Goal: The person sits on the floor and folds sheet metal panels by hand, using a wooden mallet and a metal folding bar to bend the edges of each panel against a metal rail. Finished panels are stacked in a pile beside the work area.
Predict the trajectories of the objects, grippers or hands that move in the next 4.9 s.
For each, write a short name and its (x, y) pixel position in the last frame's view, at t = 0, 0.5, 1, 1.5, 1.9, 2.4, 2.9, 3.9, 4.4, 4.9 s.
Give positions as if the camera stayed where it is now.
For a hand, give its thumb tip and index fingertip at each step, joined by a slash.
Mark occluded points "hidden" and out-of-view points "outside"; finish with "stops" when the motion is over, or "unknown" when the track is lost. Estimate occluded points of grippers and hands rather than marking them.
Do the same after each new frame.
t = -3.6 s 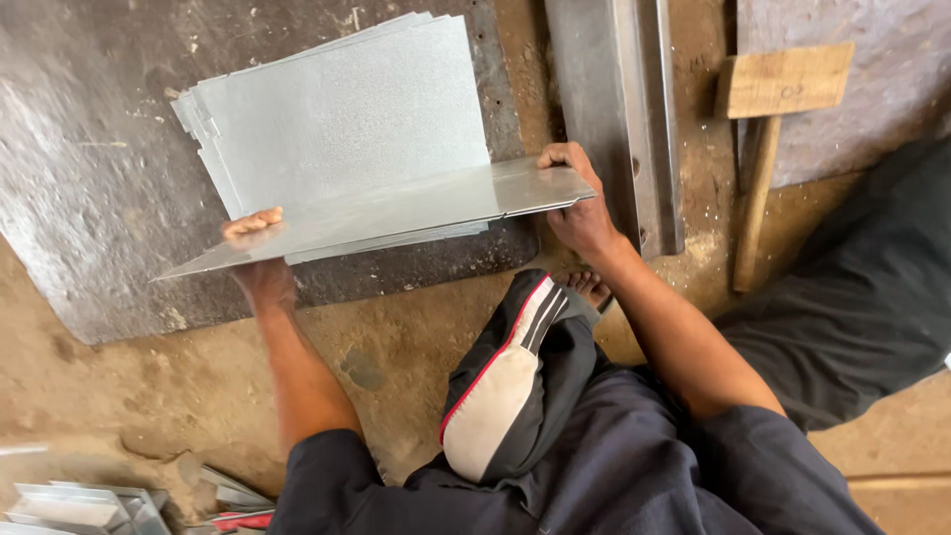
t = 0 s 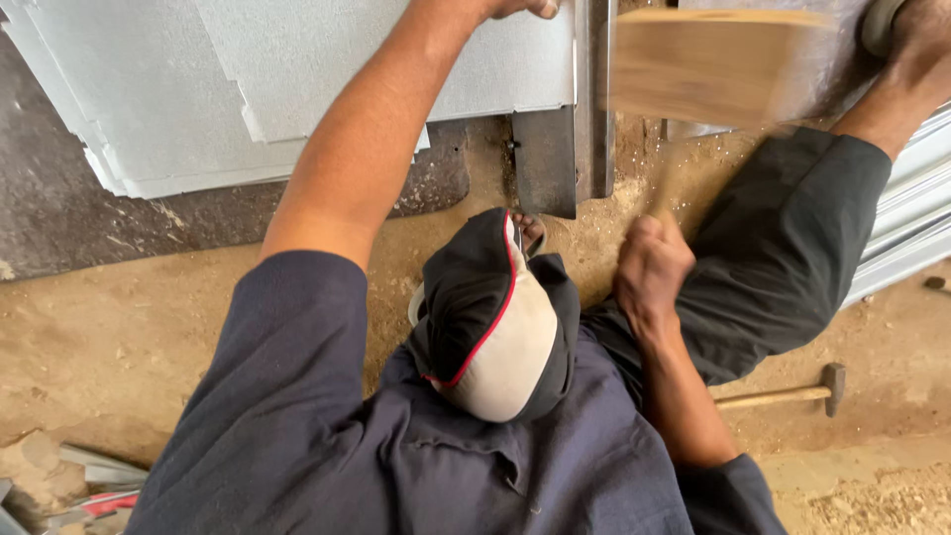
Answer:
wooden mallet: (698, 92) (652, 98) (652, 113) outside outside outside outside outside outside (769, 57)
right hand: (656, 221)/(638, 240) (669, 208)/(641, 236) (663, 211)/(639, 243) (656, 3)/(635, 61) outside/(637, 52) outside/(659, 49) outside/(668, 25) (676, 5)/(652, 49) (646, 123)/(632, 162) (654, 179)/(626, 212)

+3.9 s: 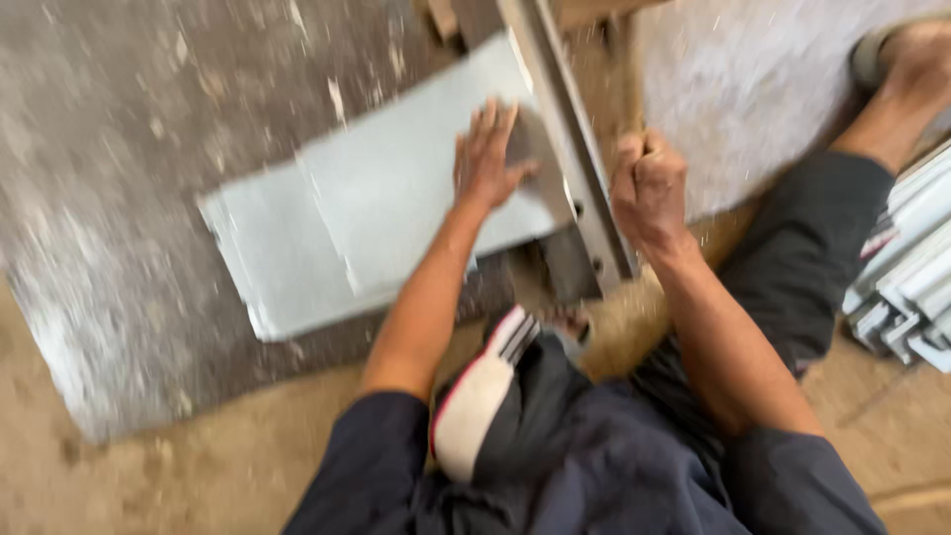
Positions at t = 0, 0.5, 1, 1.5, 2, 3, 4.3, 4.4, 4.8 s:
wooden mallet: (624, 18) (636, 93) (683, 151) (613, 96) (597, 82) (644, 108) (645, 206) (642, 203) (670, 196)
notched sheet metal panel: (431, 171) (433, 173) (436, 170) (436, 168) (435, 169) (426, 177) (430, 193) (430, 193) (439, 197)
left hand: (540, 170)/(512, 96) (545, 190)/(510, 104) (542, 192)/(518, 106) (538, 197)/(517, 109) (541, 200)/(517, 112) (554, 187)/(524, 97) (557, 146)/(552, 123) (558, 166)/(563, 120) (563, 166)/(543, 154)
right hand: (619, 142)/(618, 170) (635, 221)/(637, 252) (666, 262)/(652, 295) (620, 205)/(618, 239) (610, 174)/(609, 213) (652, 206)/(645, 234) (667, 277)/(667, 317) (666, 273)/(666, 313) (660, 301)/(666, 323)

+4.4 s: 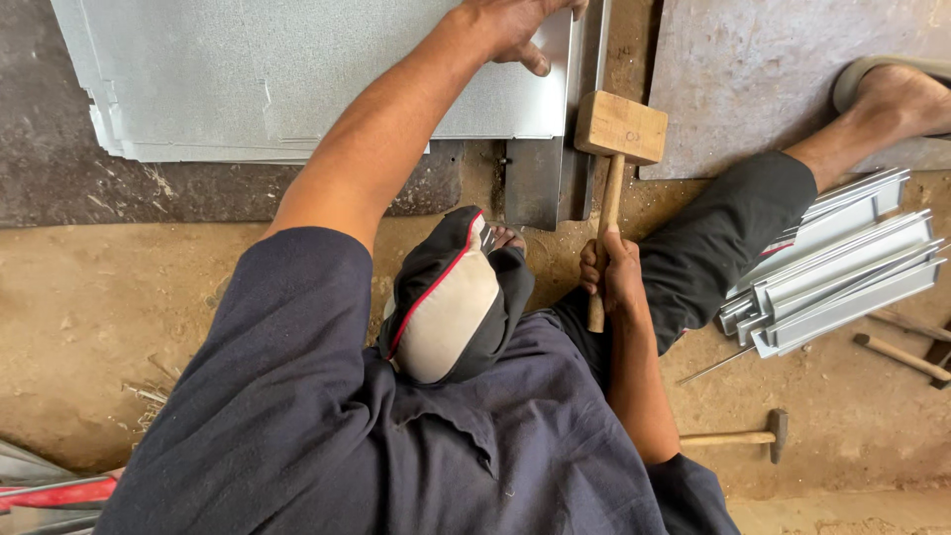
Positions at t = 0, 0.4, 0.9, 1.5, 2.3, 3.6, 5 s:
wooden mallet: (620, 144) (658, 145) (781, 127) (637, 136) (617, 115) outside (678, 31)
notched sheet metal panel: (404, 36) (405, 48) (405, 48) (408, 45) (413, 16) (411, 31) (414, 39)
left hand: (559, 68)/(589, 13) (557, 72)/(539, 48) (555, 75)/(537, 50) (555, 79)/(538, 59) (540, 99)/(572, 30) (556, 126)/(594, 34) (543, 131)/outside
right hand: (612, 222)/(597, 258) (608, 246)/(601, 268) (641, 257)/(623, 285) (605, 248)/(595, 271) (596, 209)/(586, 247) (644, 132)/(623, 163) (623, 173)/(611, 208)

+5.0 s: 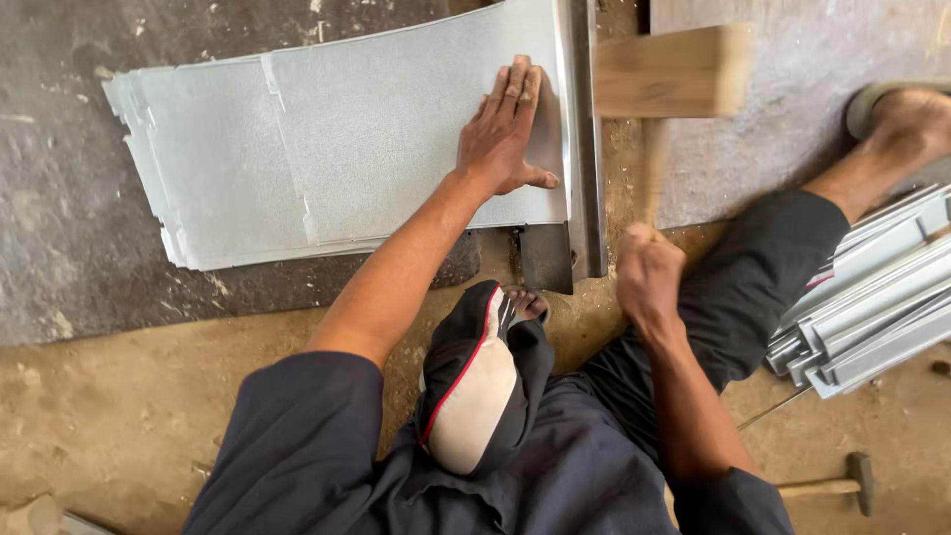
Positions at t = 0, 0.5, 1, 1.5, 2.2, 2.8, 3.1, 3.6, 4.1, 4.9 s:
wooden mallet: (663, 97) (678, 160) (637, 104) (613, 75) (725, 126) (627, 194) (644, 212) (683, 182) (689, 189) (689, 189)
notched sheet metal panel: (423, 134) (417, 136) (424, 130) (421, 131) (423, 133) (429, 130) (431, 130) (430, 122) (225, 54) (430, 105)
left hand: (552, 194)/(533, 70) (546, 194)/(537, 73) (544, 198)/(536, 75) (543, 197)/(535, 74) (542, 195)/(535, 74) (533, 191)/(529, 81) (531, 193)/(528, 82) (538, 118)/(550, 125) (93, 10)/outside (301, 103)/(244, 59)
right hand: (632, 230)/(626, 263) (641, 275)/(622, 306) (617, 227)/(611, 258) (611, 190)/(602, 228) (656, 225)/(626, 256) (608, 295)/(594, 328) (615, 312)/(598, 342) (614, 251)/(614, 274) (639, 257)/(634, 248) (561, 197)/(566, 197)

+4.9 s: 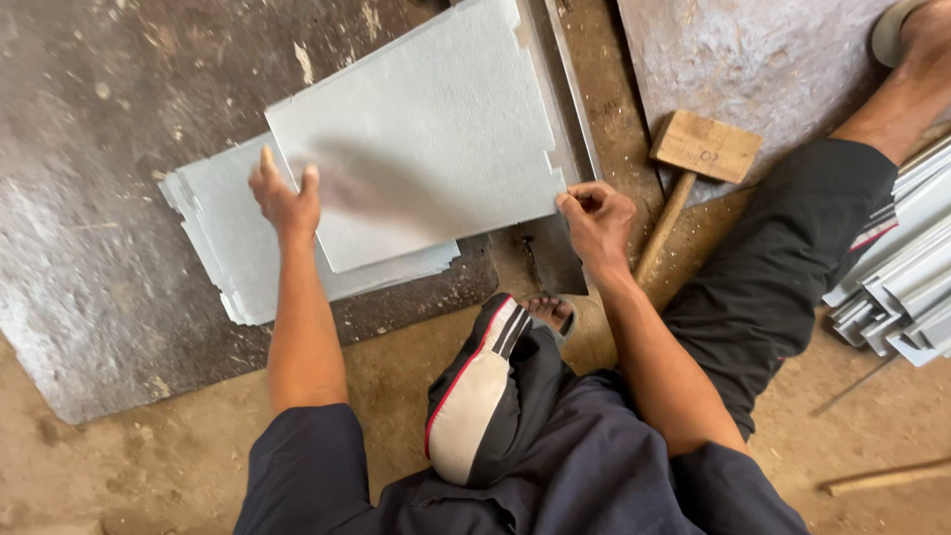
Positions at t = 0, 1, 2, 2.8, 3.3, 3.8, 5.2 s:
wooden mallet: (698, 160) (668, 177) (814, 190) (690, 161) outside outside outside
notched sheet metal panel: (422, 137) (418, 159) hidden (414, 163) (405, 144) stops
left hand: (313, 161)/(259, 136) (546, 146)/(550, 106) unknown
right hand: (566, 196)/(571, 194) (666, 274)/(655, 305) (683, 278)/(662, 305) (675, 264)/(668, 303) (628, 98)/(623, 135) (606, 80)/(602, 126) (638, 74)/(627, 104)

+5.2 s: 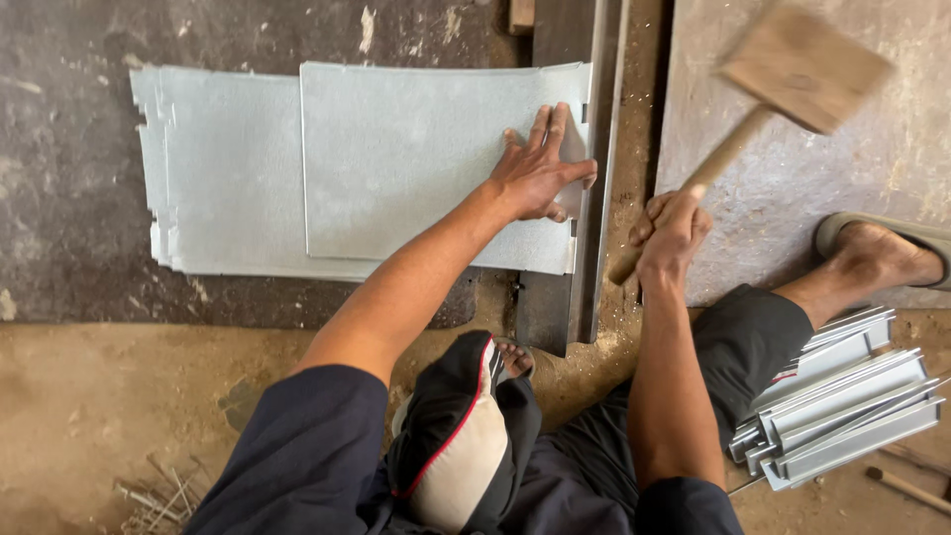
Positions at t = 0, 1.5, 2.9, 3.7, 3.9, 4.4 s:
wooden mallet: (788, 86) (642, 203) (677, 211) (621, 234) (623, 235) (628, 217)
left hand: (558, 218)/(587, 179) (545, 222)/(567, 133) (541, 224)/(564, 136) (561, 232)/(588, 177) (566, 234)/(595, 172) (567, 234)/(602, 175)
right hand: (660, 193)/(644, 213) (629, 304)/(608, 327) (626, 297)/(605, 319) (603, 310)/(587, 340) (608, 310)/(592, 340) (612, 293)/(595, 325)

